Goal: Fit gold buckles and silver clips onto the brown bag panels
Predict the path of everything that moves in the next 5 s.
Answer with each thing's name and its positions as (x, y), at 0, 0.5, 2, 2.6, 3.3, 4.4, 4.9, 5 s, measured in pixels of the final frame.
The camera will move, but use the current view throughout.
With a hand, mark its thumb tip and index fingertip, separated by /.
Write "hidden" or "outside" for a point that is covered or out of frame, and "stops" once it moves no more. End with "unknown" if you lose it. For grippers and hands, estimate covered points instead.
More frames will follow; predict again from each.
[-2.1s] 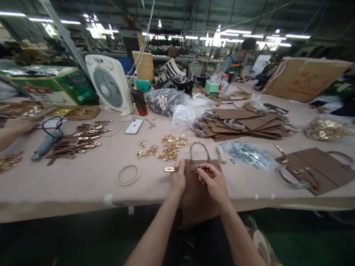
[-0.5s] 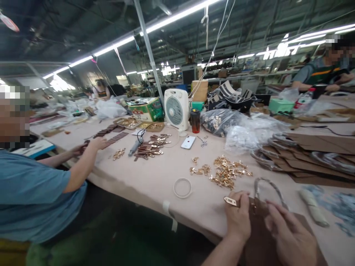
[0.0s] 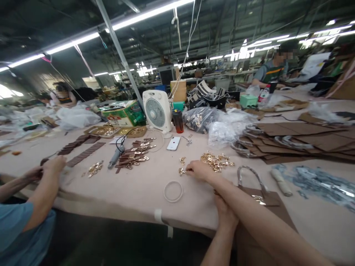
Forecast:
brown bag panel with handle and beige lining: (261, 220) (264, 220) (271, 234) (266, 234) (264, 235) (319, 228) (319, 243) (313, 243)
gold buckle: (183, 171) (203, 156) (290, 204) (288, 208) (283, 206) hidden hidden hidden
right hand: (189, 172)/(187, 174) (206, 157)/(203, 153) (291, 206)/(288, 203) (290, 209)/(289, 208) (284, 209)/(282, 204) outside/(317, 217) outside/(335, 207) outside/(325, 203)

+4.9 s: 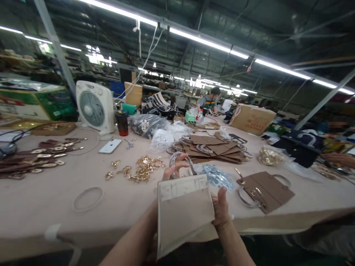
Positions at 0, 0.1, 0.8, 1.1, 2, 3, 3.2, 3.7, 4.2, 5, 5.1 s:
brown bag panel with handle and beige lining: (185, 209) (181, 210) (169, 219) (164, 216) (165, 210) (161, 219) stops
right hand: (224, 185)/(199, 185) (216, 186)/(196, 183) (184, 188)/(185, 181) (180, 188)/(181, 182) (199, 180)/(197, 177) (166, 186)/(165, 188) (165, 187)/(163, 189) (164, 189)/(162, 190) (164, 188)/(162, 190) (165, 189)/(164, 190) (165, 189)/(165, 191)

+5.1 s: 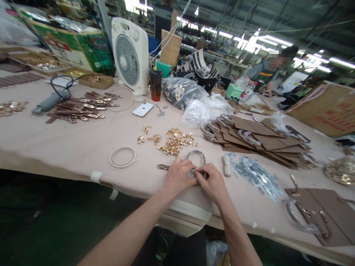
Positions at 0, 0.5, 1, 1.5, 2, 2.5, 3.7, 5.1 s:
brown bag panel with handle and beige lining: (187, 201) (192, 198) (192, 193) (194, 193) (193, 195) (193, 196) (193, 196) (192, 199)
silver clip: hidden hidden hidden hidden (237, 173) (217, 176) (209, 180) (210, 178)
left hand: (199, 177)/(197, 170) (202, 179)/(198, 168) (209, 182)/(214, 176) (216, 183)/(216, 178) (217, 183)/(214, 179) (217, 191)/(215, 177) (215, 185)/(215, 176) (186, 179)/(187, 165)
right hand: (198, 173)/(196, 174) (223, 172)/(221, 168) (273, 193)/(267, 191) (242, 174)/(239, 173) (239, 175)/(236, 174) (221, 177)/(218, 175) (215, 178)/(213, 175) (241, 181)/(239, 178)

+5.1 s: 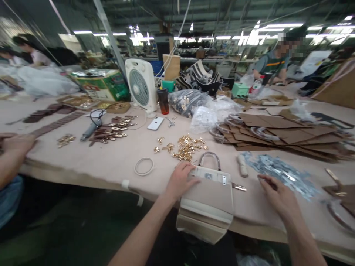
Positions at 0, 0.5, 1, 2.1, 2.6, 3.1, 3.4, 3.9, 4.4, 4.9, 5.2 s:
brown bag panel with handle and beige lining: (207, 199) (204, 197) (203, 198) (201, 198) (204, 196) stops
silver clip: hidden (203, 170) (198, 167) (192, 172) (195, 171) stops
off-white cylindrical hand tool: (242, 166) (242, 166) (242, 166) (242, 166) (242, 166) (244, 162) (245, 168) (231, 168) (231, 169) (231, 174) (235, 181)
left hand: (200, 181)/(198, 168) (197, 175)/(198, 172) (199, 180)/(197, 167) (199, 180)/(197, 167) (198, 178)/(196, 164) (226, 198)/(228, 184) (226, 191)/(226, 182) (226, 190)/(225, 182) (225, 190)/(224, 184) (225, 189)/(224, 182) (225, 189)/(224, 174)
right hand: (258, 179)/(257, 177) (205, 168)/(203, 166) (201, 168)/(200, 168) (195, 171)/(193, 169) (220, 164)/(222, 157) (241, 159)/(243, 157) (254, 157)/(246, 156) (234, 151)/(233, 159) (234, 154)/(234, 162) (225, 167)/(227, 176) (232, 172)/(232, 181)

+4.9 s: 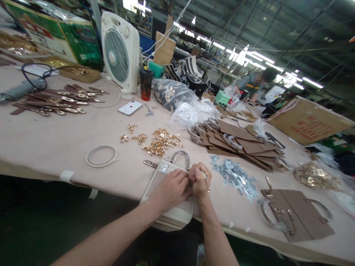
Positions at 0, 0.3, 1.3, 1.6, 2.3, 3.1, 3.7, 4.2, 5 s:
off-white cylindrical hand tool: (200, 176) (202, 184) (203, 181) (201, 179) (202, 180) (192, 167) (188, 166) (186, 177) (186, 178)
left hand: (191, 191)/(191, 183) (191, 191)/(193, 175) (192, 193)/(192, 175) (192, 193)/(192, 175) (180, 188)/(180, 173) (177, 178)/(180, 174) (178, 175)/(180, 172) (179, 176)/(182, 176) (176, 174)/(178, 170)
right hand: (195, 169)/(196, 178) (202, 175)/(199, 184) (215, 166)/(208, 175) (210, 165)/(206, 174) (212, 167)/(205, 176) (197, 152)/(194, 161) (195, 151)/(192, 161) (184, 169)/(184, 179) (195, 169)/(188, 179)

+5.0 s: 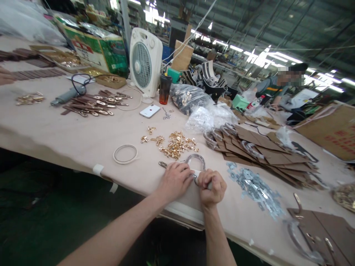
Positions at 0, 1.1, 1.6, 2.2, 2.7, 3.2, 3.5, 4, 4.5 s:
off-white cylindrical hand tool: (205, 183) (207, 168) (204, 180) (201, 171) (199, 171) (201, 171) (200, 171) (202, 168) (201, 168)
right hand: (216, 175)/(208, 185) (213, 154)/(209, 164) (212, 173)/(206, 182) (208, 158)/(203, 167) (207, 157)/(203, 168) (206, 154)/(203, 166) (207, 156)/(203, 167) (207, 151)/(205, 161) (204, 153)/(203, 164)

